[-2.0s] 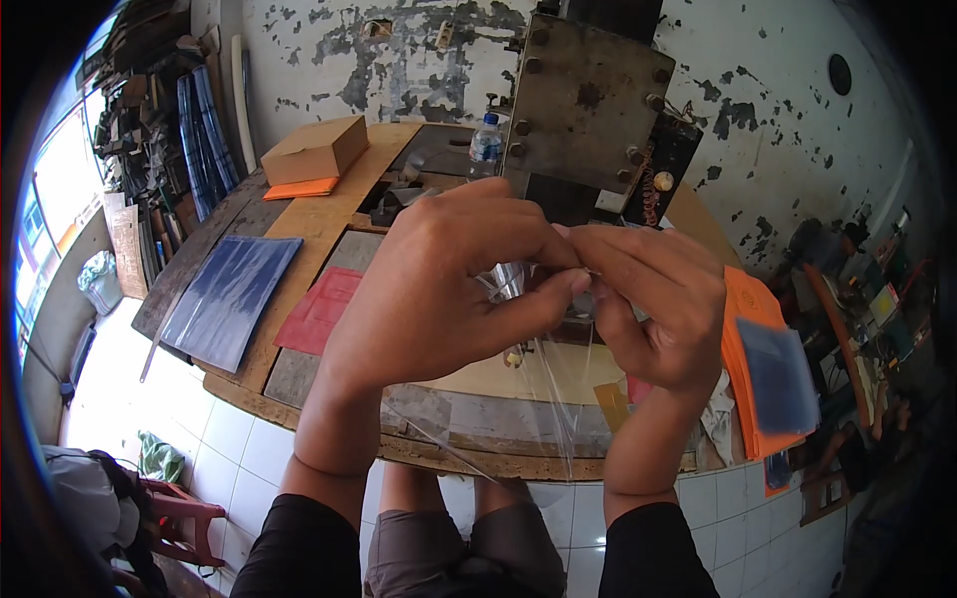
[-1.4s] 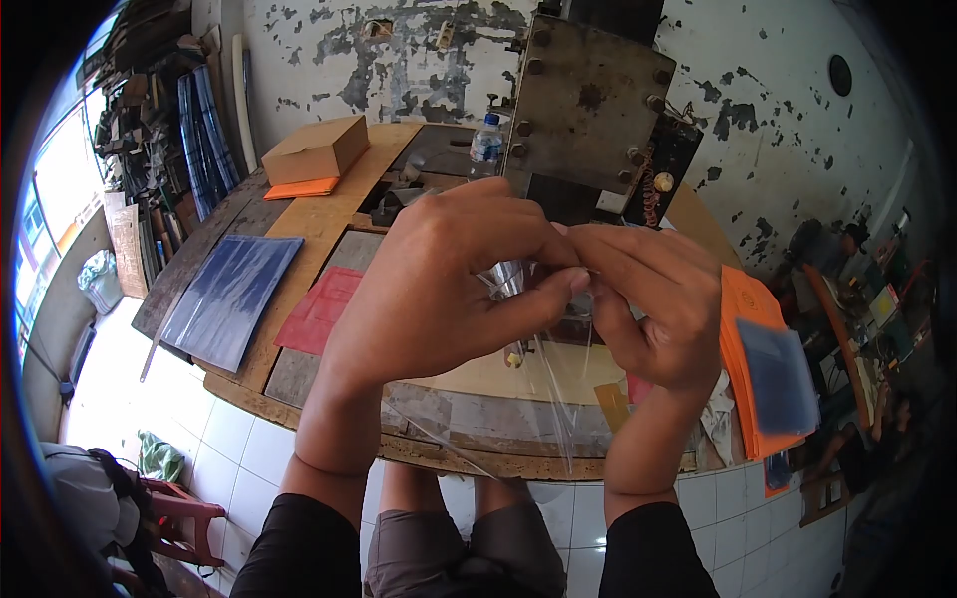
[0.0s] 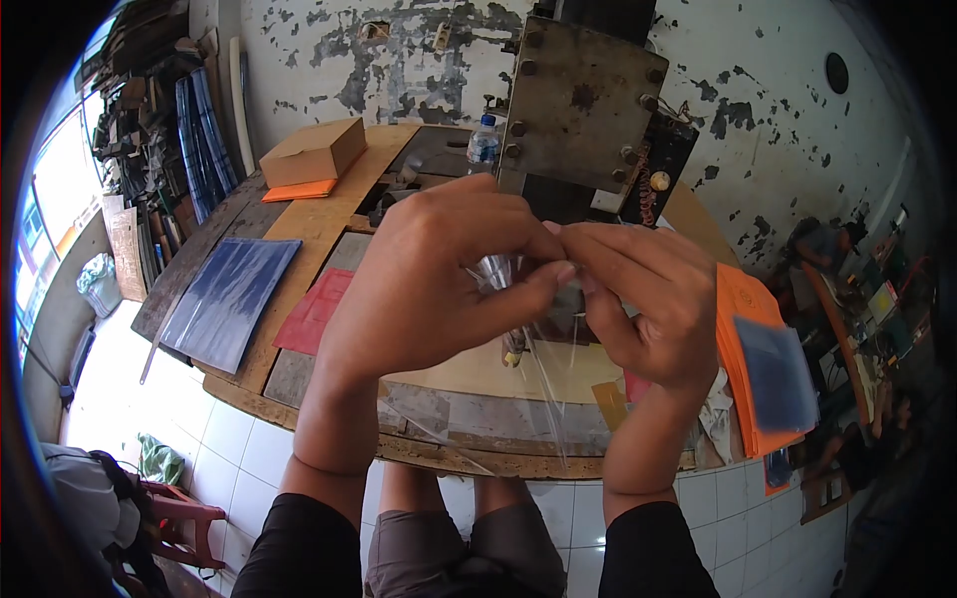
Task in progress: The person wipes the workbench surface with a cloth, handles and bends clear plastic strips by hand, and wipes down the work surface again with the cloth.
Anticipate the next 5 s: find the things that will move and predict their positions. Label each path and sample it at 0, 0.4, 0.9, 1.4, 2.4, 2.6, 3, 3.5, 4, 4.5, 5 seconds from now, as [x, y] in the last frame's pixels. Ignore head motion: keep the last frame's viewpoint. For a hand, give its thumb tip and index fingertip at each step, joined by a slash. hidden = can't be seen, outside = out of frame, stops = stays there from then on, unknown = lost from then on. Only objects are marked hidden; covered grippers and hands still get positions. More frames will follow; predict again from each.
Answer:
clear plastic strip: [496, 389] [500, 389] [499, 388] [513, 440] [536, 565] [534, 568] [553, 542] [592, 506] [512, 430] [520, 427] [510, 427]
left hand: [543, 272]/[535, 263] [546, 272]/[536, 262] [545, 271]/[537, 263] [567, 297]/[560, 282] [524, 513]/[511, 506] [520, 521]/[517, 517] [548, 539]/[534, 505] [504, 475]/[503, 453] [435, 386]/[434, 371] [439, 395]/[436, 377] [446, 411]/[447, 399]
right hand: [591, 272]/[562, 235] [591, 270]/[564, 236] [590, 271]/[563, 236] [604, 304]/[572, 216] [560, 505]/[521, 473] [556, 523]/[540, 492] [607, 543]/[594, 528] [711, 485]/[704, 460] [602, 422]/[604, 401] [607, 421]/[623, 390] [601, 423]/[602, 410]

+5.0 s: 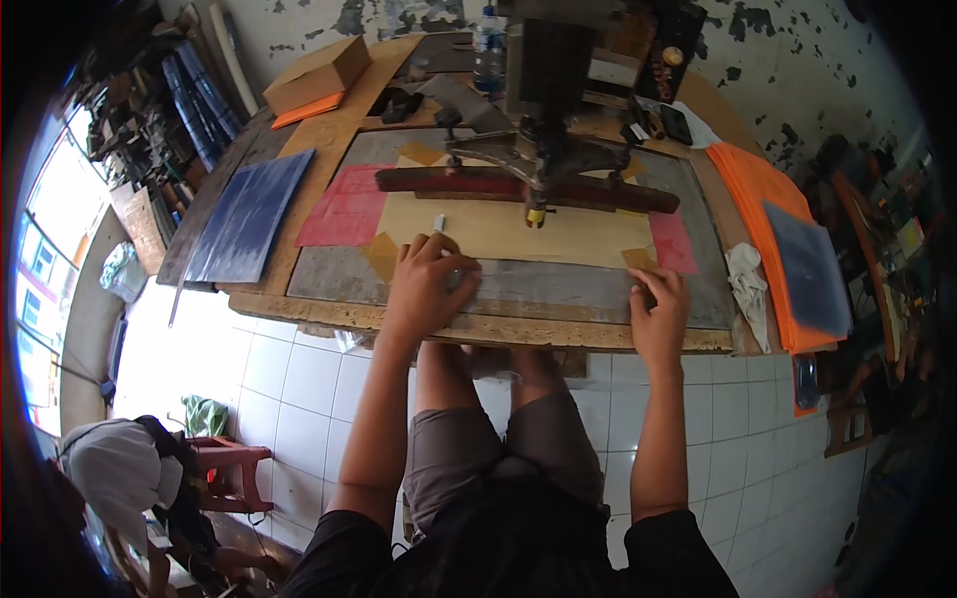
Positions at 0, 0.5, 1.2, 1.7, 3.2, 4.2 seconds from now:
clear plastic strip: [538, 292] [549, 316] [582, 308] [580, 305] [553, 296] [559, 315]
white cloth: [746, 281] [741, 267] [565, 293] [621, 273] [558, 252] [538, 309]
left hand: [470, 277]/[470, 264] [519, 358]/[518, 318] [551, 359]/[540, 304] [552, 362]/[533, 313] [509, 343]/[503, 309] [505, 344]/[500, 305]
right hand: [634, 289]/[634, 276] [739, 292]/[740, 264] [575, 341]/[561, 312] [623, 307]/[619, 285] [557, 290]/[552, 261] [547, 361]/[535, 329]

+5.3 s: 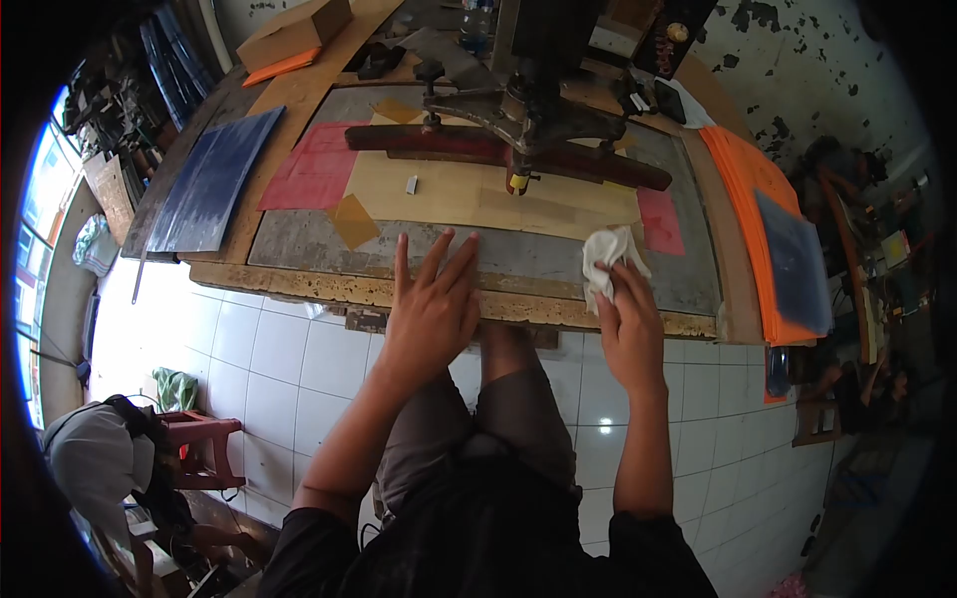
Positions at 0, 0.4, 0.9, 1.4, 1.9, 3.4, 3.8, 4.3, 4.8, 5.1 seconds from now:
clear plastic strip: [531, 262] [524, 243] [520, 238] [518, 238] [526, 259] [518, 313] [505, 340] [523, 218] [543, 261] [565, 257]
white cloth: [610, 259] [579, 214] [647, 252] [624, 280] [600, 259] [736, 281] [723, 294] [723, 294] [713, 275] [719, 265]
left hand: [468, 295]/[472, 251] [461, 249]/[469, 228] [463, 252]/[471, 227] [466, 259]/[470, 220] [476, 279]/[484, 253] [490, 353]/[487, 279] [453, 356]/[475, 332] [518, 360]/[529, 325] [510, 368]/[515, 316] [534, 384]/[542, 328]
right hand: [601, 296]/[603, 265] [567, 250]/[565, 225] [637, 285]/[639, 260] [619, 318]/[619, 297] [580, 293]/[587, 271] [720, 308]/[735, 280] [546, 372]/[541, 341] [673, 328]/[674, 299] [702, 292]/[717, 268] [721, 277]/[728, 258]

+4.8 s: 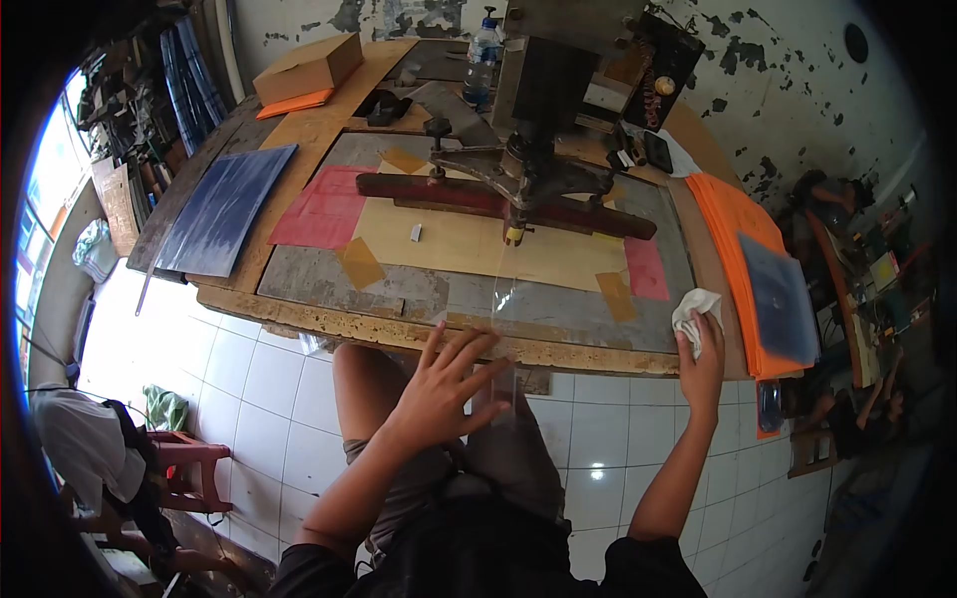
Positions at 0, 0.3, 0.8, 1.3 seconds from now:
clear plastic strip: [535, 306] [555, 303] stops
white cloth: [695, 315] [699, 306] [540, 298] [569, 250]
left hand: [504, 405]/[509, 357] [526, 419]/[534, 368] [520, 407]/[538, 361] [519, 407]/[537, 362]
right hand: [685, 333]/[700, 309] [702, 317]/[708, 299] [538, 330]/[531, 303] [556, 273]/[546, 252]

